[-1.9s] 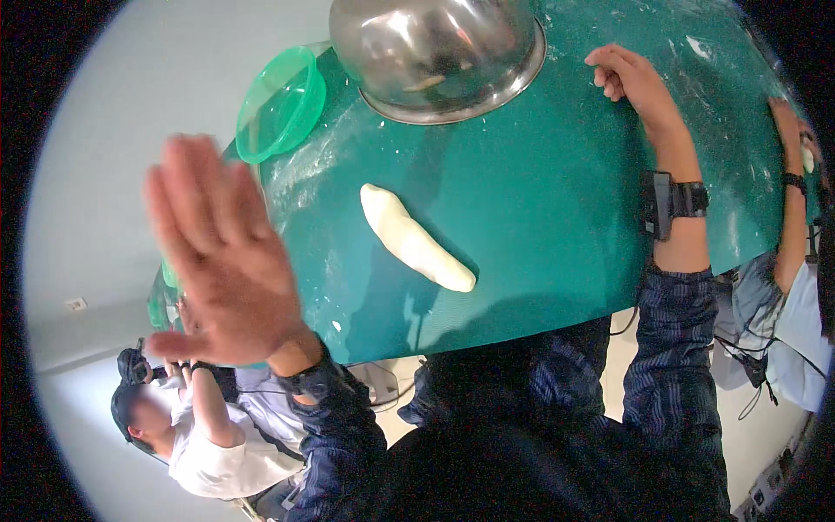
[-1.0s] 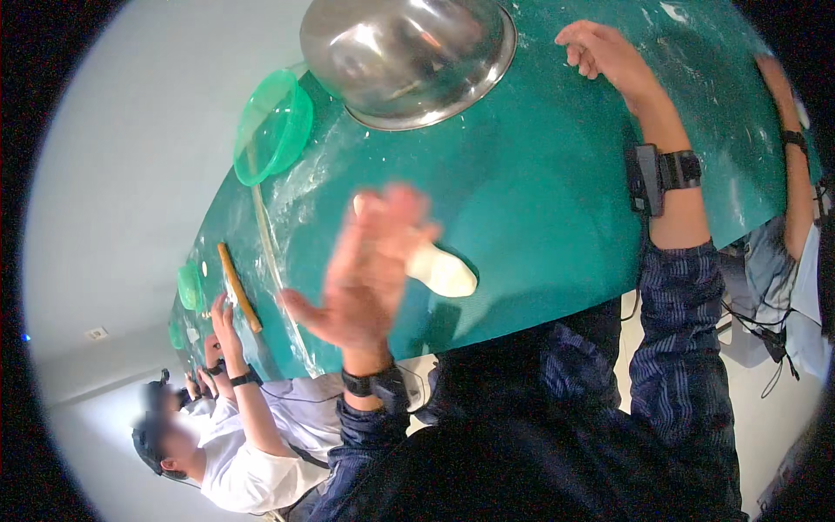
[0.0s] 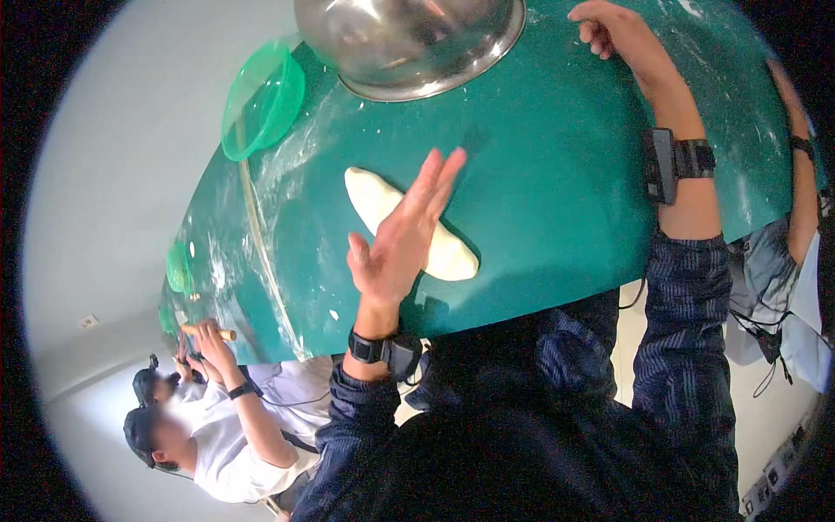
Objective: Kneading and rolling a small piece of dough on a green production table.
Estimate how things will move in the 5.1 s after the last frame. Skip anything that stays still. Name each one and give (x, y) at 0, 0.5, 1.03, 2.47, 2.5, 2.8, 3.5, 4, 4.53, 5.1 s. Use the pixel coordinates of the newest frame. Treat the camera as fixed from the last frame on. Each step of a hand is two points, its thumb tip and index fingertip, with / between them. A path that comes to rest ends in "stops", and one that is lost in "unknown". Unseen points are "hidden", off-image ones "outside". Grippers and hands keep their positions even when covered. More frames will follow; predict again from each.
small piece of pale dough: (411, 226) (412, 231) (408, 230) (440, 242) (440, 242) (415, 226) (418, 217) (420, 217) (409, 190) (414, 182)
left hand: (346, 240)/(434, 151) (344, 176)/(350, 158) (358, 193)/(351, 182) (419, 182)/(396, 196) (417, 178)/(395, 194) (406, 139)/(389, 158) (440, 218)/(389, 177) (434, 154)/(412, 153) (424, 135)/(404, 150) (428, 196)/(419, 151)
right hand: (591, 15)/(580, 29) (587, 15)/(575, 25) (584, 20)/(576, 31) (573, 26)/(567, 38) (572, 26)/(567, 38) (565, 32)/(562, 42) (556, 31)/(555, 42) (545, 48)/(551, 54) (439, 256)/(431, 244) (439, 265)/(424, 243)

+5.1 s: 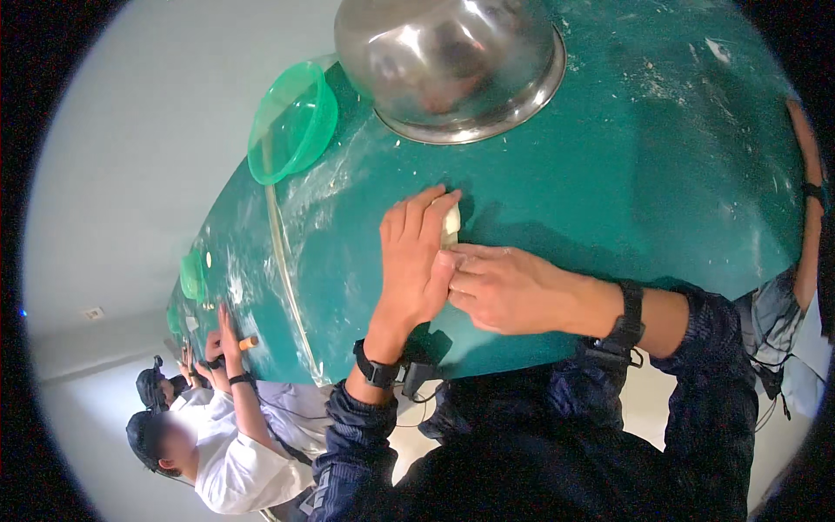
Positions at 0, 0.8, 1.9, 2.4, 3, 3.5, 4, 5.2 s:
small piece of pale dough: (447, 232) (456, 222) (442, 222) (436, 261) (446, 239) (443, 238) (450, 231) (440, 254)
left hand: (462, 248)/(452, 199) (468, 219)/(450, 192) (470, 170)/(448, 174) (435, 304)/(441, 263) (468, 182)/(454, 190) (427, 229)/(427, 202) (477, 248)/(474, 225) (438, 299)/(438, 271)
right hand: (466, 312)/(452, 290) (478, 314)/(460, 289) (475, 307)/(451, 279) (479, 313)/(474, 295) (480, 322)/(451, 289) (487, 304)/(461, 278) (486, 328)/(488, 296) (476, 300)/(470, 279)

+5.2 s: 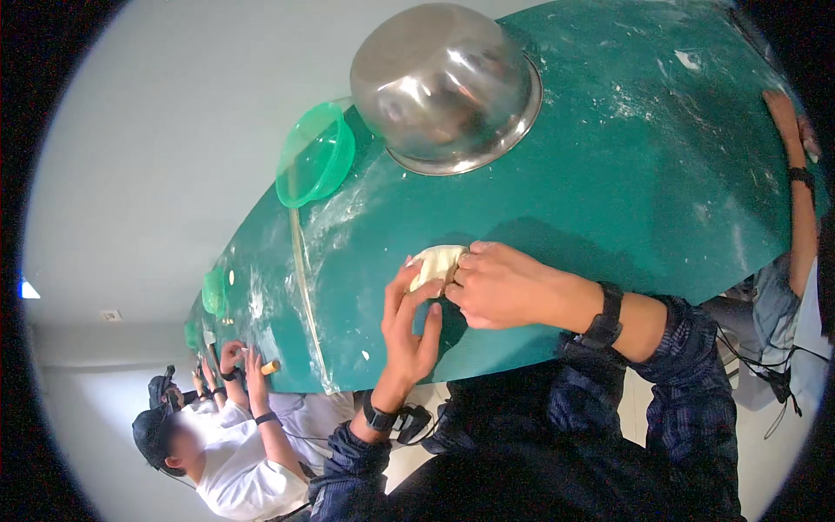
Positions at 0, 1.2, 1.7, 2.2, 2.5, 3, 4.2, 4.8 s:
small piece of pale dough: (437, 268) (471, 278) (493, 311) (533, 190) (528, 202) (532, 198) (578, 199) (582, 221)
left hand: (435, 306)/(434, 281) (517, 359)/(529, 311) (432, 226)/(444, 237) (481, 189)/(499, 212) (481, 191)/(497, 213) (489, 190)/(503, 208) (495, 200)/(505, 218) (474, 194)/(489, 213)
right hand: (469, 309)/(464, 291) (485, 212)/(484, 200) (485, 318)/(479, 291) (522, 200)/(517, 170) (518, 210)/(518, 189) (519, 208)/(520, 188) (572, 188)/(577, 166) (503, 214)/(510, 144)

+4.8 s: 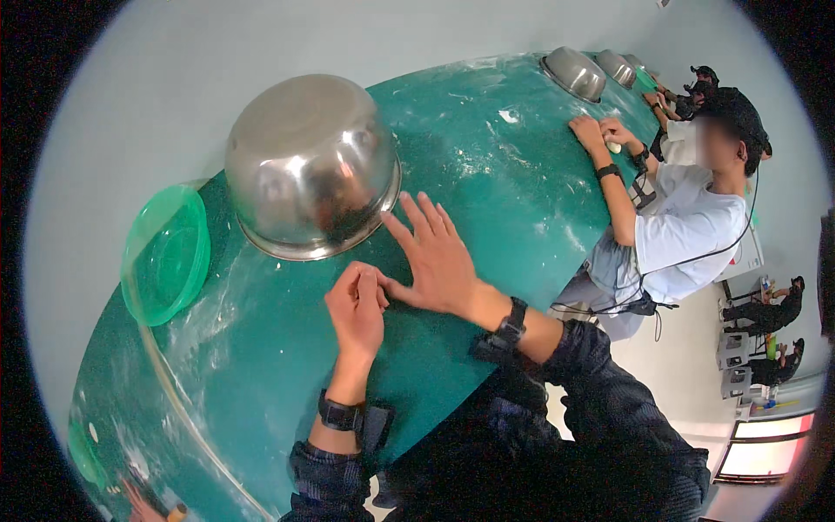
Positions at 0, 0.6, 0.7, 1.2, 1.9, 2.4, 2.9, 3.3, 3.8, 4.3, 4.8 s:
small piece of pale dough: (463, 265) (473, 281) (472, 281) (465, 273) (465, 294) (429, 280) (482, 309) (429, 306) (489, 283) (449, 275) (487, 301)
left hand: (367, 268)/(382, 283) (373, 268)/(386, 283) (376, 269)/(388, 284) (384, 264)/(394, 278) (387, 269)/(395, 284) (393, 270)/(400, 283) (396, 272)/(399, 283) (385, 267)/(392, 278) stops
right hand: (388, 280)/(389, 214) (463, 278)/(470, 247) (460, 289)/(464, 252) (451, 282)/(456, 253) (447, 308)/(449, 274) (417, 285)/(425, 262) (483, 320)/(460, 285) (411, 318)/(395, 264) (503, 297)/(482, 255) (426, 285)/(434, 272) (497, 323)/(463, 279)

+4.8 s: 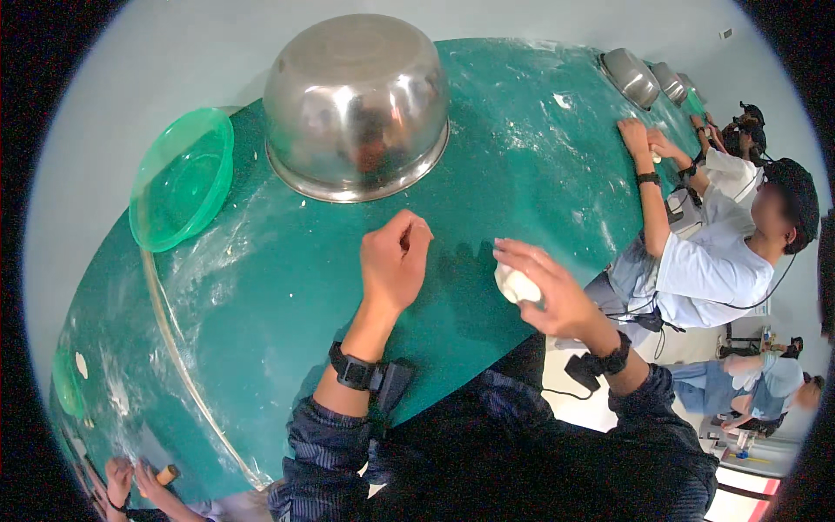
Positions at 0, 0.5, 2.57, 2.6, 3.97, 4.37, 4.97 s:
small piece of pale dough: (517, 282) (477, 247) (427, 268) (430, 263) (496, 280) (452, 295) (501, 262)
right hand: (521, 307)/(497, 254) (452, 252)/(459, 239) (413, 280)/(416, 263) (409, 268)/(412, 253) (489, 301)/(487, 241) (420, 337)/(429, 287) (491, 284)/(484, 229)

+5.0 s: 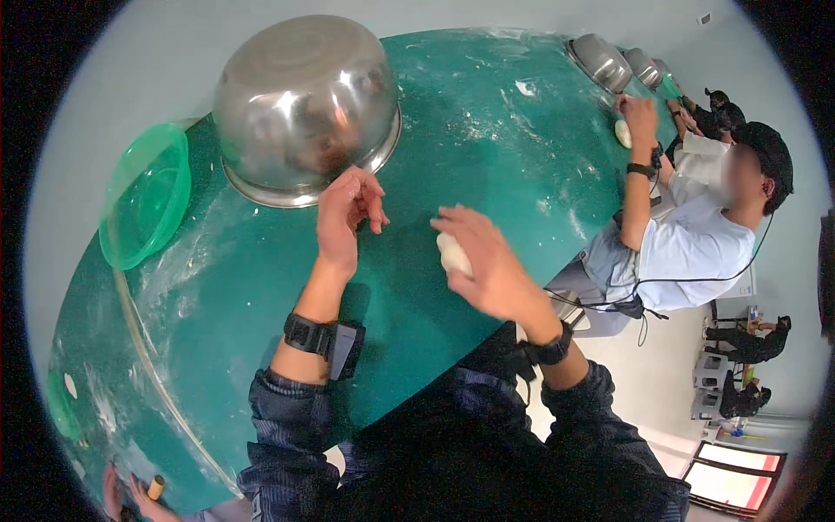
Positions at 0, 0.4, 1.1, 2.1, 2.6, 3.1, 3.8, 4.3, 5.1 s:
small piece of pale dough: (455, 257) (449, 267) (491, 245) (470, 237) (437, 293) (461, 229) (423, 287) (469, 245) (424, 249)
left hand: (347, 178)/(377, 193) (368, 182)/(385, 202) (394, 192)/(398, 197) (403, 197)/(404, 203) (406, 200)/(407, 204) (406, 197)/(407, 202) (406, 200)/(406, 207) (404, 200)/(404, 205) (397, 196)/(400, 204)
right hand: (447, 280)/(436, 224) (420, 326)/(408, 272) (490, 265)/(484, 209) (465, 232)/(465, 190) (426, 354)/(413, 301) (441, 219)/(439, 207) (405, 322)/(400, 266) (467, 255)/(458, 215) (407, 260)/(403, 242)

